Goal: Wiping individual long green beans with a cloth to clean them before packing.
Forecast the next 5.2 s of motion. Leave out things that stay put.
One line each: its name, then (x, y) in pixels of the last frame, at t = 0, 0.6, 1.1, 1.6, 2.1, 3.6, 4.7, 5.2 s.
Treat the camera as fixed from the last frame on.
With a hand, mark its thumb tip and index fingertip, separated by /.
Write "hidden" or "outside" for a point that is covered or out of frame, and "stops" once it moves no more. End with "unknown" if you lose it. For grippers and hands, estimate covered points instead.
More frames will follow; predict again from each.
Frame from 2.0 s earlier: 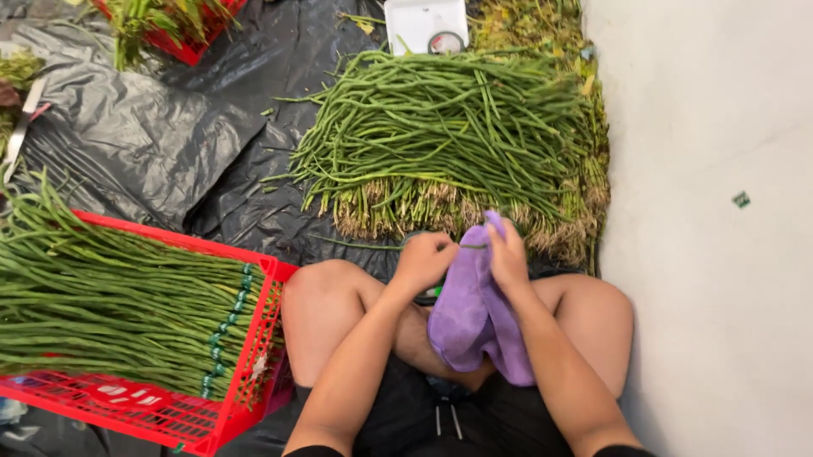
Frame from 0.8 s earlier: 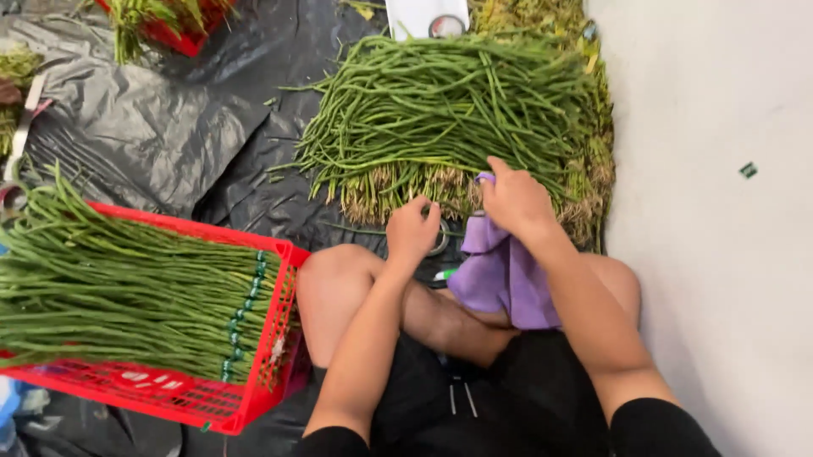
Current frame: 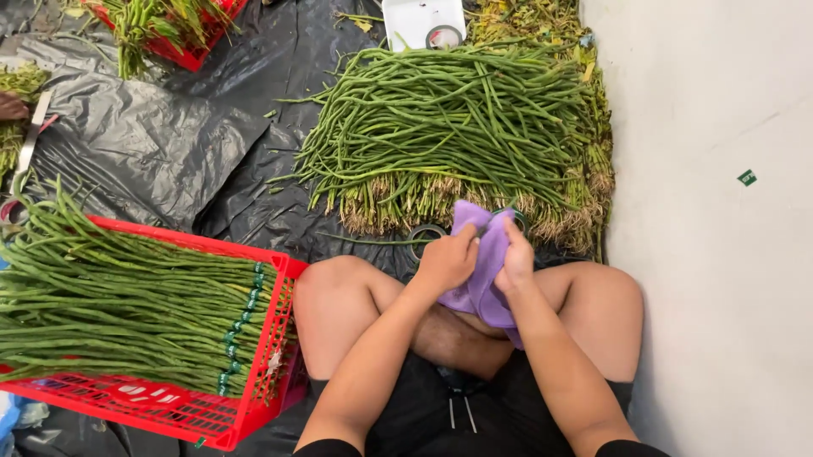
purple cloth: (486, 269) (522, 252) (536, 249) (510, 236) (485, 238) (460, 339) stops
dark green long bean: (483, 230) (520, 223) (378, 186) (405, 177) (376, 163) (400, 202) (350, 203) (384, 201)
left hand: (477, 241)/(472, 245) (454, 232)/(451, 236) (379, 197)/(390, 205) (443, 238)/(426, 230) (412, 289)/(389, 284) (398, 208)/(408, 201) (355, 201)/(356, 188) (374, 200)/(367, 187)
right hand: (506, 216)/(496, 222) (628, 209)/(608, 200) (631, 205)/(610, 198) (573, 190)/(561, 194) (624, 264)/(615, 256) (429, 267)/(428, 253) (460, 244)/(457, 233) (497, 221)/(494, 214)

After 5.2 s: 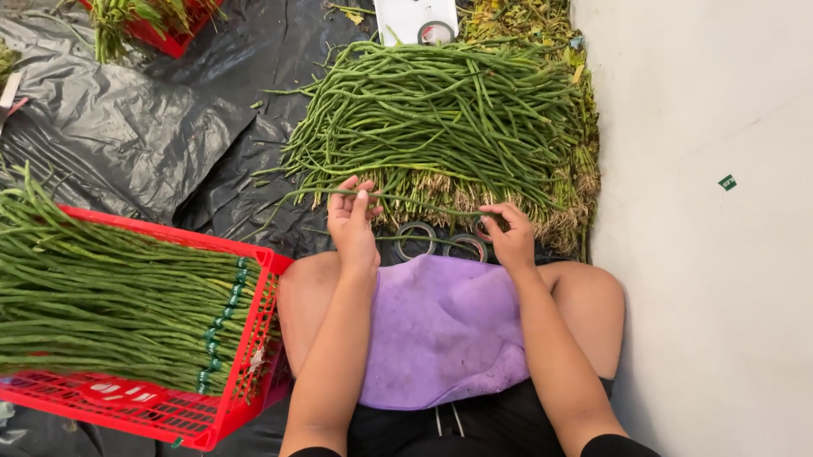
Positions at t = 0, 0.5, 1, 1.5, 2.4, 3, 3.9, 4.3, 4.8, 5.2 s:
dark green long bean: (371, 194) (375, 203) (364, 208) (368, 203) (363, 202) (367, 207) (376, 210) (423, 213) (400, 203) (375, 240)
left hand: (361, 192)/(354, 179) (351, 199)/(328, 185) (389, 208)/(330, 195) (447, 221)/(447, 200) (440, 249)/(451, 215) (446, 234)/(447, 230) (451, 223)/(446, 221) (419, 221)/(412, 221) (356, 210)/(349, 205) (437, 253)/(434, 213)
right hand: (483, 218)/(480, 211) (507, 217)/(501, 207) (467, 239)/(458, 231) (464, 250)/(456, 241) (455, 244)/(453, 237) (467, 234)/(464, 221) (481, 213)/(482, 205) (541, 202)/(547, 194) (522, 216)/(525, 209) (478, 234)/(476, 223)

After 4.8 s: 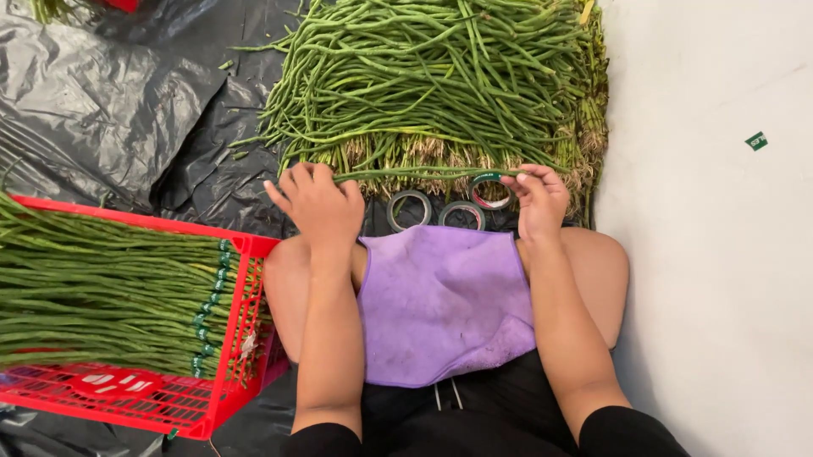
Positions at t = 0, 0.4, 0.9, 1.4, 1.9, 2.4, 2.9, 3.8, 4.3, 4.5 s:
dark green long bean: (387, 171) (365, 213) (362, 223) (356, 227) (359, 222) (362, 221) (364, 220) (381, 201) (375, 208) (367, 214)
dark green long bean: (365, 230) (365, 230) (375, 243) (382, 247) (387, 234) (385, 247) (385, 247) (399, 206) (400, 212) (412, 215)
left hand: (338, 185)/(330, 180) (432, 223)/(427, 179) (450, 212)/(452, 211) (449, 216)/(452, 214) (448, 221)/(446, 216) (443, 217)/(447, 215) (447, 217)/(451, 212) (359, 208)/(366, 203) (377, 203)/(379, 184) (395, 211)/(398, 194)
right hand: (522, 177)/(526, 168) (475, 199)/(472, 187) (476, 204)/(475, 184) (473, 208)/(470, 196) (486, 221)/(483, 211) (482, 223)/(477, 216) (474, 216)/(464, 208) (482, 214)/(483, 215) (478, 217)/(484, 222) (481, 218)/(489, 218)

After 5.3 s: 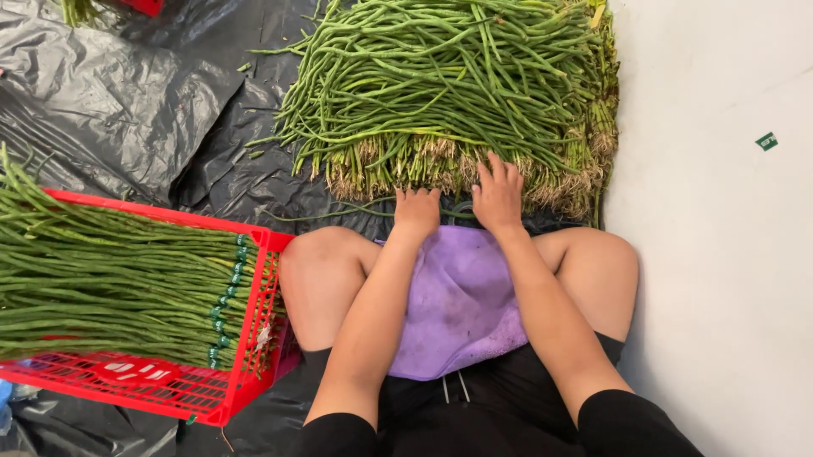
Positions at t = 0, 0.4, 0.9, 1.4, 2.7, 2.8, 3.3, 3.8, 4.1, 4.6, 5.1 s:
light green long bean: (412, 131) (412, 131) (412, 131) (412, 131) (387, 152) (387, 152) (384, 154) (382, 153) (382, 155) (366, 161) (380, 151)
left hand: (428, 210)/(433, 195) (429, 212)/(434, 193) (427, 187)/(416, 144) (430, 188)/(420, 146) (448, 176)/(448, 171) (450, 176)/(451, 170) (436, 167)/(436, 161) (433, 166)/(434, 159) (429, 164)/(430, 157) (395, 157)/(397, 153) (434, 169)/(436, 169)
right hand: (474, 184)/(478, 165) (473, 181)/(483, 154) (474, 182)/(484, 150) (477, 177)/(485, 152) (465, 185)/(463, 183) (465, 186)/(462, 183) (477, 219)/(481, 211) (476, 236)/(488, 227) (481, 237)/(484, 230) (470, 227)/(466, 224) (502, 181)/(505, 177)

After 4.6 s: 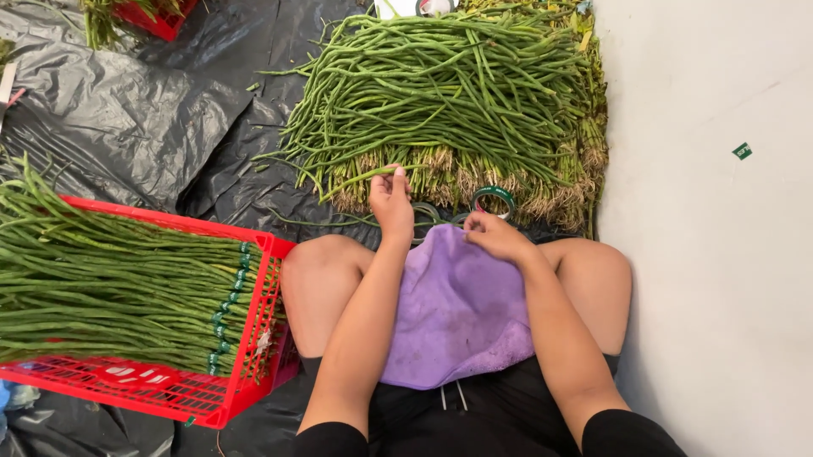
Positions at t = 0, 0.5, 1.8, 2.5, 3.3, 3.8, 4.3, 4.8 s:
purple cloth: (459, 311) (465, 296) (468, 299) (474, 301) (467, 299) (460, 303) (454, 307) (453, 305)
light green long bean: (371, 174) (384, 165) (419, 166) (432, 169) (435, 184) (418, 165) stops
left hand: (399, 170)/(400, 167) (435, 182)/(437, 182) (473, 210)/(474, 214) (487, 212)/(479, 215) (479, 209)/(466, 211) (448, 193)/(447, 193) (447, 192)/(442, 193) (448, 191)/(443, 186)
right hand: (469, 238)/(465, 236) (500, 195)/(502, 191) (503, 219)/(488, 191) (544, 216)/(508, 172) (481, 219)/(475, 208) (467, 227)/(452, 217) (457, 233)/(447, 228) (459, 226)/(448, 222)

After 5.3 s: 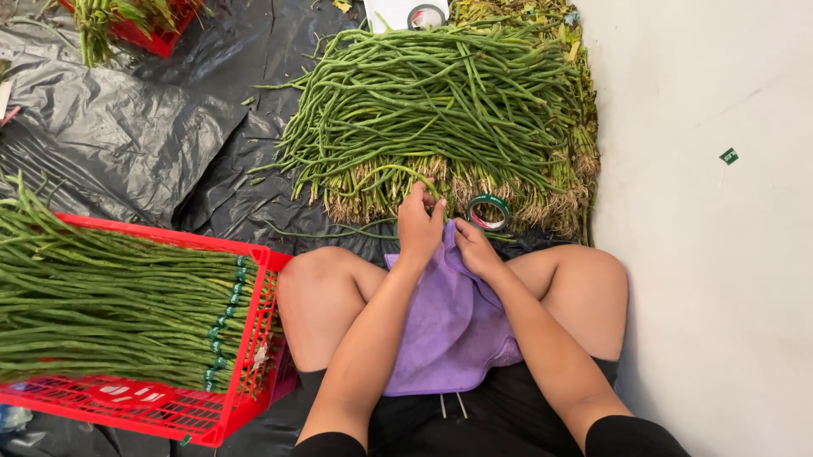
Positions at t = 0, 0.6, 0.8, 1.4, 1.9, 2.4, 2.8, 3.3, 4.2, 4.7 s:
light green long bean: (409, 170) (403, 172) (400, 172) (385, 178) (380, 183) (428, 177) (439, 174) (440, 174) (442, 177) (445, 181)
left hand: (442, 202)/(433, 184) (430, 199)/(418, 176) (425, 198)/(412, 176) (410, 194)/(394, 174) (394, 190)/(368, 172) (452, 223)/(445, 198) (458, 227)/(452, 198) (458, 227)/(453, 200) (458, 222)/(451, 200) (456, 233)/(457, 202)
right hand: (455, 234)/(441, 233) (454, 234)/(442, 234) (454, 234)/(443, 235) (450, 235)/(441, 237) (473, 222)/(461, 216) (478, 216)/(477, 213) (475, 216)/(465, 211) (472, 218)/(462, 217) stops

